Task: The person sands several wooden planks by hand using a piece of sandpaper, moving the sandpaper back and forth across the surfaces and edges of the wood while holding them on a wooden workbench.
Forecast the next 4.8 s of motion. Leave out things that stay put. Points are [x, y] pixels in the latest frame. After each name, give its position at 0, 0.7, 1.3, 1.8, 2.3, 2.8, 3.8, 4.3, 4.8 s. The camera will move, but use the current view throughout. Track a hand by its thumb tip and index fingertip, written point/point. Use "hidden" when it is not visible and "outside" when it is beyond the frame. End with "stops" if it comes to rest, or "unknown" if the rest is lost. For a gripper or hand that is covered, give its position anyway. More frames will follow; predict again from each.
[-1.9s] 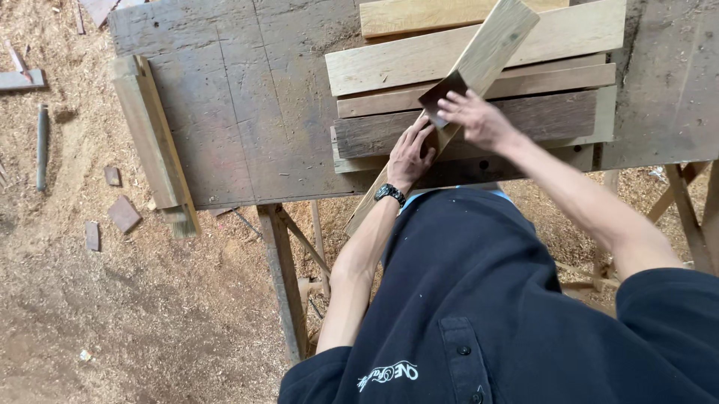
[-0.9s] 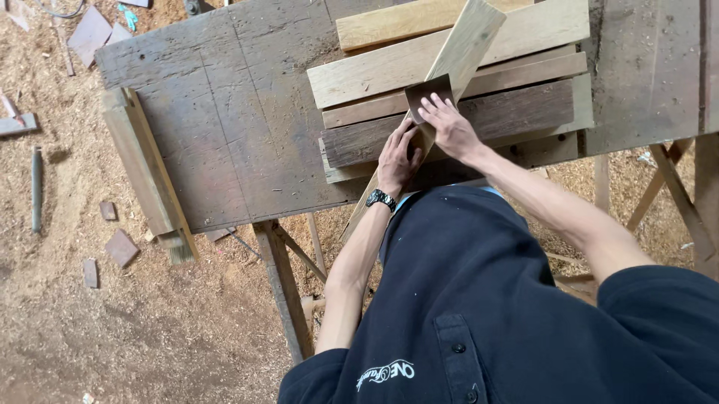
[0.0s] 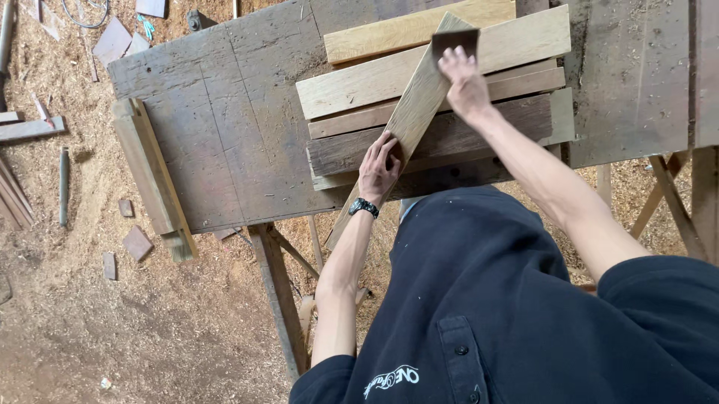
dark brown sandpaper sheet: [455, 47] [430, 90] [429, 93] [449, 51] [462, 6] outside [478, 4] outside outside
pale grained plank with slotted end: [399, 137] [403, 127] [400, 129] [397, 129] [391, 133] [391, 132] [397, 134] [401, 131] [407, 125]
right hand: [448, 76]/[436, 64] [447, 106]/[425, 100] [449, 103]/[430, 102] [471, 67]/[445, 61] [473, 33]/[451, 17] [470, 18]/[451, 9] [478, 30]/[465, 20] [479, 23]/[462, 10] [476, 17]/[460, 7]

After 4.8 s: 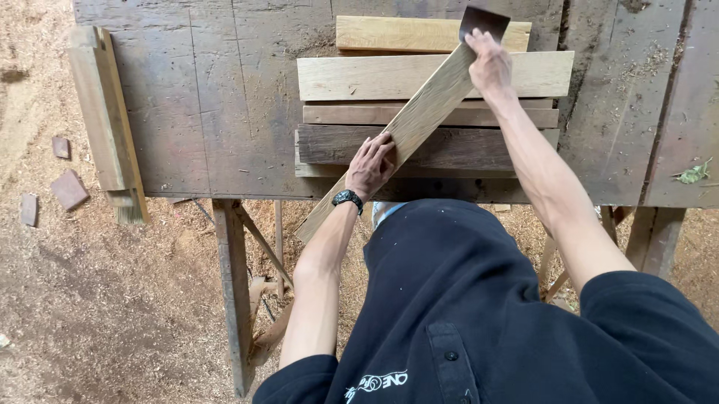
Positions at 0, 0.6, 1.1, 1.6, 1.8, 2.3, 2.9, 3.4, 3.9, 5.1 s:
dark brown sandpaper sheet: [484, 26] [479, 20] [472, 29] [475, 30] [479, 33] [483, 34] [483, 26] [486, 32] [477, 46] [460, 23]
left hand: [386, 161]/[390, 143] [383, 158]/[390, 142] [383, 158]/[389, 143] [381, 158]/[387, 142] [380, 158]/[386, 142] [381, 158]/[388, 142] [383, 157]/[388, 139] [389, 146]/[389, 134] [390, 141]/[404, 118] [392, 141]/[405, 117]
right hand: [480, 51]/[468, 37] [480, 42]/[465, 32] [482, 52]/[461, 43] [483, 53]/[463, 44] [487, 61]/[468, 51] [488, 61]/[472, 49] [492, 40]/[483, 31] [494, 53]/[486, 41] [488, 65]/[482, 55] [478, 46]/[455, 39]

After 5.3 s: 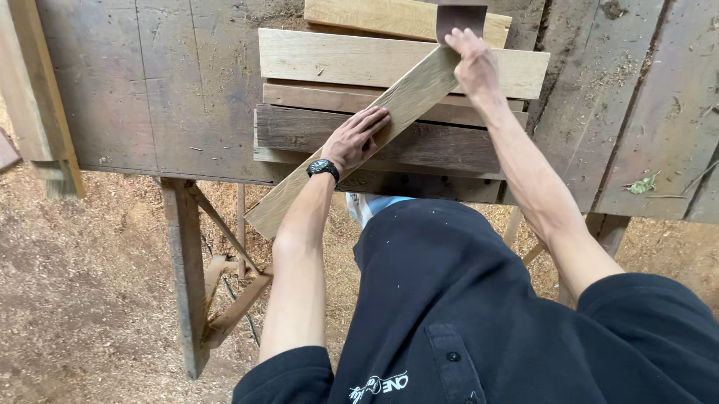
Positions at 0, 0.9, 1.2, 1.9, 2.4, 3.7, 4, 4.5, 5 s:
dark brown sandpaper sheet: [461, 24] [458, 32] [461, 16] [473, 54] [478, 53] [460, 86] [470, 78] [437, 96] [424, 102]
pale grained plank with slotted end: [359, 138] [360, 141] [363, 133] [364, 119] [364, 110] [359, 109] [361, 107] [364, 108] [366, 111]
left hand: [371, 139]/[387, 114] [369, 137]/[387, 111] [368, 136]/[387, 111] [367, 131]/[386, 106] [362, 131]/[381, 109] stops
right hand: [468, 54]/[447, 39] [462, 58]/[445, 43] [465, 46]/[450, 29] [467, 78]/[461, 60] [484, 70]/[480, 62] [444, 83]/[448, 77] [445, 84]/[450, 72] [415, 105]/[421, 84] [405, 114]/[411, 92]

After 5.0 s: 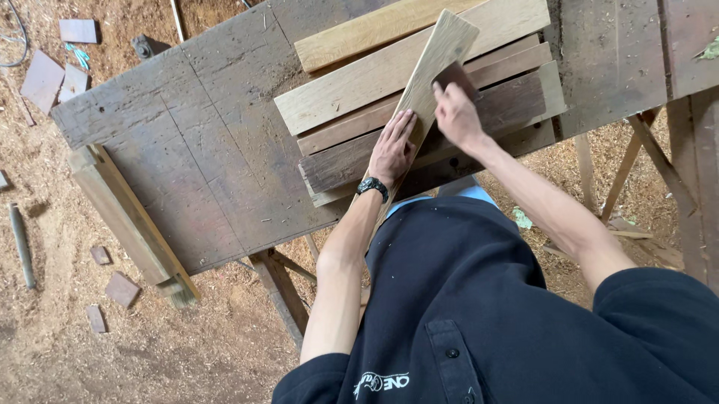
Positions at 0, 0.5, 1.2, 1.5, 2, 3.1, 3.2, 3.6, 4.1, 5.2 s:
dark brown sandpaper sheet: [454, 84] [453, 99] [454, 105] [483, 40] [433, 49] [311, 221] [299, 228] [290, 237] [246, 218] [251, 204]
pale grained plank with slotted end: [404, 130] [406, 131] [409, 125] [411, 130] [383, 134] [390, 172] stops
wide smooth greenish-tan plank: [147, 222] [147, 222] [147, 222] [147, 222] [147, 222] [147, 222] [147, 222] [147, 222] [195, 290] [166, 358]
square wooden beam with tenon: [125, 220] [125, 220] [125, 220] [125, 220] [125, 220] [125, 220] [125, 220] [125, 220] [191, 313] [178, 224]
left hand: [407, 144]/[415, 114] [408, 143]/[415, 115] [407, 137]/[416, 111] [412, 132]/[420, 103] [416, 119]/[398, 90] [243, 272]/[254, 276] [242, 272]/[256, 272] [250, 272]/[262, 258] [273, 251]/[285, 250] [268, 280]/[276, 271]
right hand: [442, 104]/[437, 82] [440, 110]/[436, 92] [443, 117]/[435, 100] [463, 64]/[454, 44] [424, 70]/[411, 54] [308, 210]/[305, 209] [291, 219]/[293, 218] [264, 235]/[266, 233] [243, 238]/[229, 259] [217, 196]/[209, 159]

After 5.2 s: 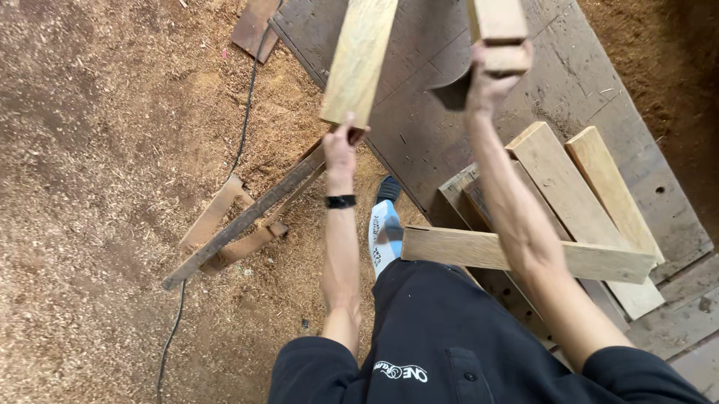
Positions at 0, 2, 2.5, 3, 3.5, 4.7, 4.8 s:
dark brown sandpaper sheet: [454, 90] [586, 326] [594, 363] outside outside outside outside
pale grained plank with slotted end: [528, 255] [528, 255] [528, 255] [528, 255] [529, 242] [521, 218] [521, 214]
wide smooth greenish-tan plank: [363, 47] hidden [690, 312] [702, 396] outside outside outside
square wooden beam with tenon: [499, 22] [491, 7] stops
right hand: [475, 48]/[523, 38] [646, 324]/[627, 304] [654, 376]/[615, 353] outside/[672, 400] outside outside outside

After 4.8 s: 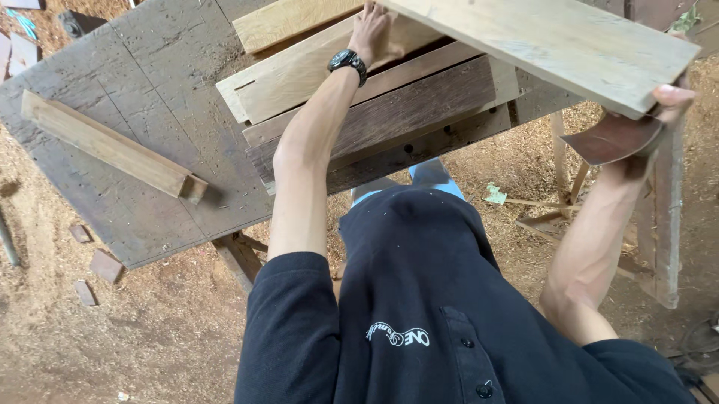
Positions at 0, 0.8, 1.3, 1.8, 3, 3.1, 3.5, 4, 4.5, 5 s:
dark brown sandpaper sheet: [612, 139] [570, 125] [527, 83] [503, 86] [366, 96] [291, 176] [350, 101] [463, 69] [376, 74] [413, 54]
pale grained plank with slotted end: [362, 55] [337, 46] stops
wide smooth greenish-tan plank: [534, 36] [415, 95] [373, 99] [381, 92] [366, 110] [366, 110] [366, 110] [366, 110] [363, 106] [361, 101]
left hand: [401, 49]/[393, 6] [256, 129]/[266, 118] [259, 147]/[246, 136] [313, 137]/[286, 114] [267, 174]/[269, 162] [247, 175]/[243, 163] [236, 175]/[231, 164] [290, 160]/[294, 151] [328, 152]/[335, 146] [350, 122]/[354, 105]
right hand: [666, 94]/[654, 58] [577, 71]/[558, 23] [511, 41]/[508, 42] [503, 47]/[505, 44] [369, 124]/[353, 111] [331, 165]/[303, 161] [353, 125]/[332, 103] [436, 78]/[426, 62] [385, 104]/[369, 92] [416, 81]/[405, 68]

